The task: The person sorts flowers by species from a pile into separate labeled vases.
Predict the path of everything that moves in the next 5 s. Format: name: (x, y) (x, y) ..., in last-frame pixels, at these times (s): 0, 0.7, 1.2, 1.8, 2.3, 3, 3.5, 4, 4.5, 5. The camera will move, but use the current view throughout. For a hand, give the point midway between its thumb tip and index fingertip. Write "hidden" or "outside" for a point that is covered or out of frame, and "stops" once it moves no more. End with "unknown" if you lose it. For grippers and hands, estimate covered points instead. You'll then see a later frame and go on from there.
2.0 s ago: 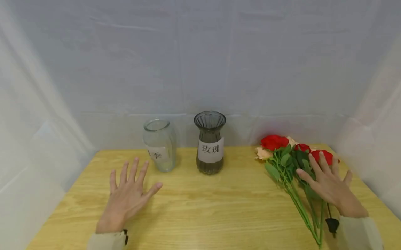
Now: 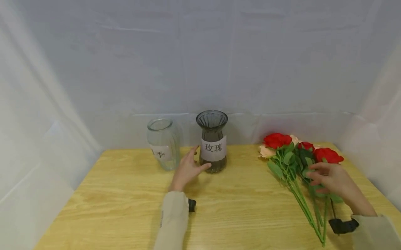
red rose with leafy stem: (290, 175) (290, 175) (290, 175) (290, 175) (290, 175) (289, 176) (288, 174) (294, 164) (297, 155) (301, 151)
right hand: (298, 169) (295, 174) (293, 175) (290, 176) (286, 188) (287, 194) (282, 189) (284, 180) (284, 169) (285, 162)

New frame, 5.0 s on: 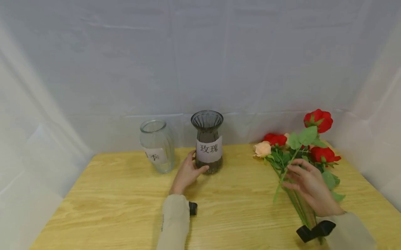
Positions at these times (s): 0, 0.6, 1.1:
red rose with leafy stem: (298, 151) (299, 144) (302, 138)
right hand: (281, 161) (279, 152) (279, 145)

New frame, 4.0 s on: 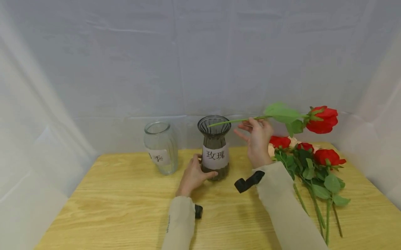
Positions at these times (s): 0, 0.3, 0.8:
red rose with leafy stem: (274, 116) (269, 114) (268, 105)

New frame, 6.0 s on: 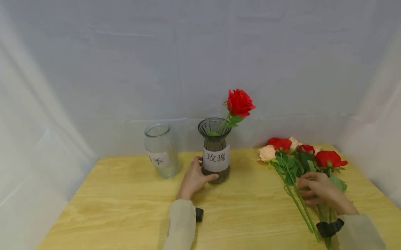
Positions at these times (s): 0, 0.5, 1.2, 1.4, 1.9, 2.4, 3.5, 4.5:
red rose with leafy stem: (293, 181) (293, 181) (293, 181) (292, 182) (293, 180) (294, 173) (294, 157) (297, 149)
right hand: (289, 177) (288, 180) (287, 186) (288, 186) (289, 184) (289, 178) (282, 165) (281, 156)

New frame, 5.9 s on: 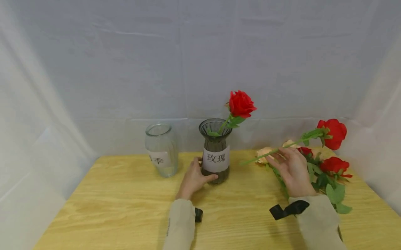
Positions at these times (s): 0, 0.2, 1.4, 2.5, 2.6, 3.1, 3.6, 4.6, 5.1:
red rose with leafy stem: (296, 143) (295, 143) (287, 132) (285, 122) (284, 122) (280, 121) (281, 116) (261, 104) (253, 104)
right hand: (274, 147) (272, 145) (264, 131) (256, 124) (256, 124) (248, 124) (246, 121) (229, 125) (224, 127)

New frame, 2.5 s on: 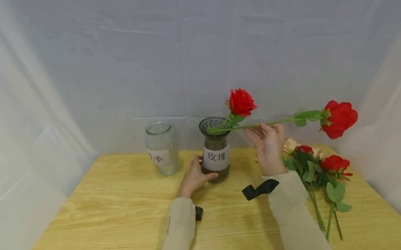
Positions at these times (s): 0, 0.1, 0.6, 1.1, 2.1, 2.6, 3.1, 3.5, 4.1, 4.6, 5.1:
red rose with leafy stem: (285, 121) (285, 121) (281, 119) (282, 114) (261, 102) (253, 103) (244, 113) (236, 122) stops
right hand: (257, 122) (256, 122) (248, 122) (246, 119) (229, 124) (224, 125) (230, 122) (239, 132) (261, 143) (272, 151) (288, 161)

